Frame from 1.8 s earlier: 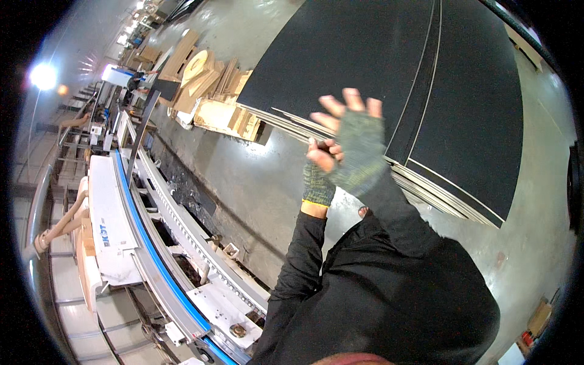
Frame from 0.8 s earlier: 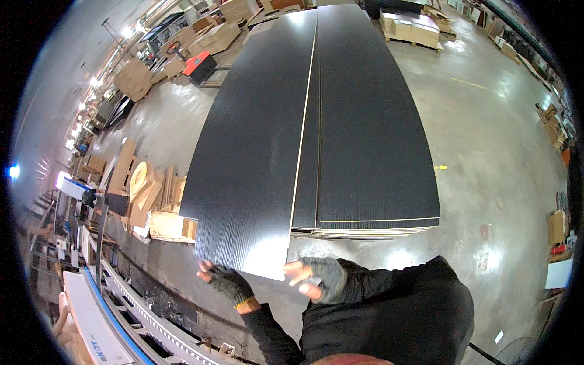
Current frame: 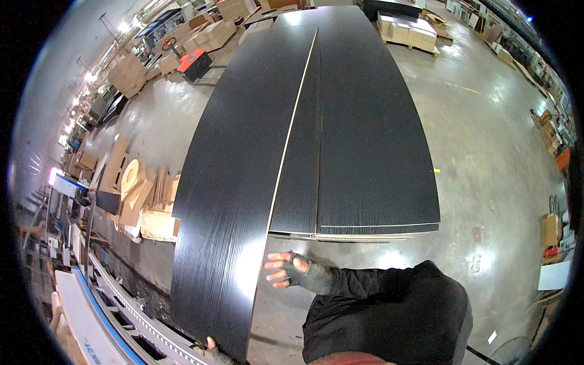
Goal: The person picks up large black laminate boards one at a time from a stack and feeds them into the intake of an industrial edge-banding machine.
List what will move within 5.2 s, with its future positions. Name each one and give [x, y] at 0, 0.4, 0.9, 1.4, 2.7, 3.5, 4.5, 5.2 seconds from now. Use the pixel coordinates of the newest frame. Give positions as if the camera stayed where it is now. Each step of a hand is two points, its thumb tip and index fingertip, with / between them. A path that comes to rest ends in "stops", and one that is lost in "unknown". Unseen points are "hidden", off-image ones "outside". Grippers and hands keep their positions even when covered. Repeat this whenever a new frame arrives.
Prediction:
long black laminate board: [245, 155] [228, 204] [226, 283] [227, 364] outside outside outside [144, 297]
left hand: [211, 335]/[217, 325] [235, 352]/[234, 345] outside/[242, 353] outside outside outside outside outside
right hand: [296, 256]/[270, 259] [254, 282]/[253, 284] [261, 322]/[257, 321] [288, 234]/[280, 222] [285, 347]/[281, 343] [279, 340]/[283, 332] [232, 326]/[240, 331] [297, 315]/[300, 309]

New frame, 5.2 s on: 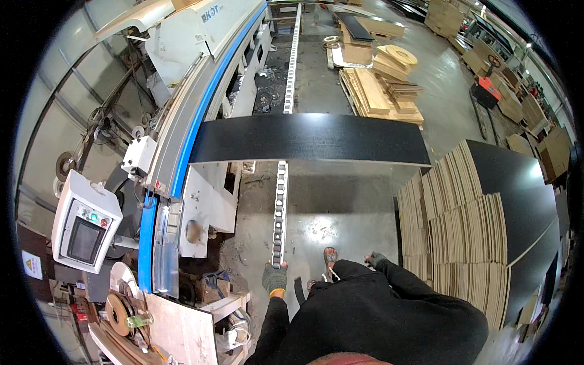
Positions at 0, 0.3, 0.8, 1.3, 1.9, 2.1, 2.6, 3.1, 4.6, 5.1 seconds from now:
long black laminate board: [513, 190] [513, 190] [513, 190] [513, 190] [513, 205] [512, 203] [514, 196] [510, 199] [469, 197] [467, 215]
left hand: [284, 263]/[271, 266] [281, 265]/[269, 267] [277, 262]/[267, 263] [399, 210]/[394, 204] [493, 195]/[491, 191] [491, 190]/[488, 188] [483, 172]/[482, 170] [458, 168]/[453, 160] [431, 233]/[430, 232] [340, 259]/[337, 246]
right hand: [364, 258]/[365, 258] [374, 262]/[372, 260] [412, 248]/[423, 241] [481, 244]/[490, 240] [471, 251]/[471, 248] [473, 250]/[473, 248] [480, 256]/[472, 248] [480, 233]/[470, 235] [485, 239]/[471, 227] [496, 250]/[479, 243]

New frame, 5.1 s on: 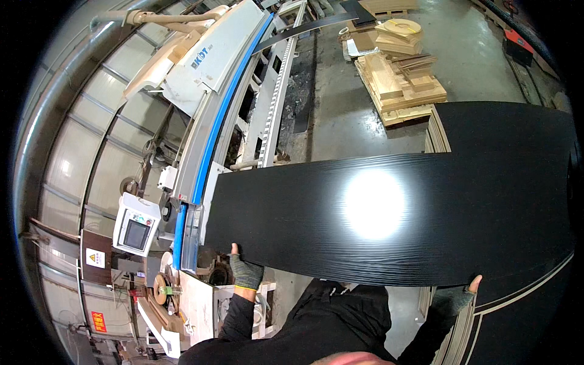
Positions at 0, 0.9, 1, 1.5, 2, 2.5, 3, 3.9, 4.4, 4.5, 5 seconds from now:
long black laminate board: [379, 217] [175, 283] [175, 283] [174, 260] [172, 248] [170, 231] [172, 215] [163, 194] stops
left hand: [234, 244]/[247, 236] [218, 270]/[226, 266] [212, 267]/[222, 263] [207, 256]/[216, 254] [208, 251]/[213, 256] [208, 244]/[210, 249] [212, 222]/[215, 232] [265, 246]/[257, 242] [267, 255]/[262, 254] stops
right hand: [479, 277]/[464, 258] [347, 300]/[356, 278] [344, 300]/[354, 282] [321, 281]/[327, 271] [309, 265]/[317, 261] [308, 260]/[316, 256] [314, 223]/[312, 220] [341, 264]/[348, 265] [353, 261]/[356, 263] [337, 256]/[343, 251] [327, 279]/[339, 271]

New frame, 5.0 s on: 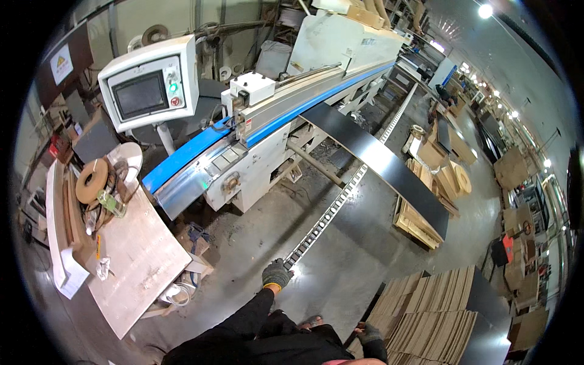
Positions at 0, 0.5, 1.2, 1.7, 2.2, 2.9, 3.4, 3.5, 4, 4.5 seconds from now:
long black laminate board with dust smudges: hidden [480, 344] [480, 344] [475, 347] [486, 342] [485, 335] [469, 316] [466, 314] [463, 312] [457, 314]
left hand: [293, 273]/[281, 264] [282, 267]/[272, 257] [449, 318]/[451, 308] [472, 317]/[476, 304] [472, 303]/[473, 296] [458, 327]/[452, 329] [415, 315]/[414, 308] [415, 325]/[413, 317] [420, 310]/[416, 313] [419, 313]/[417, 312]
right hand: [354, 329]/[360, 325] [408, 322]/[417, 315] [439, 361]/[448, 364] [444, 359]/[450, 361] [449, 356]/[455, 356] [450, 360]/[445, 349] [446, 330]/[439, 327] [442, 327]/[433, 324] [456, 340]/[449, 329] [437, 333]/[432, 326]

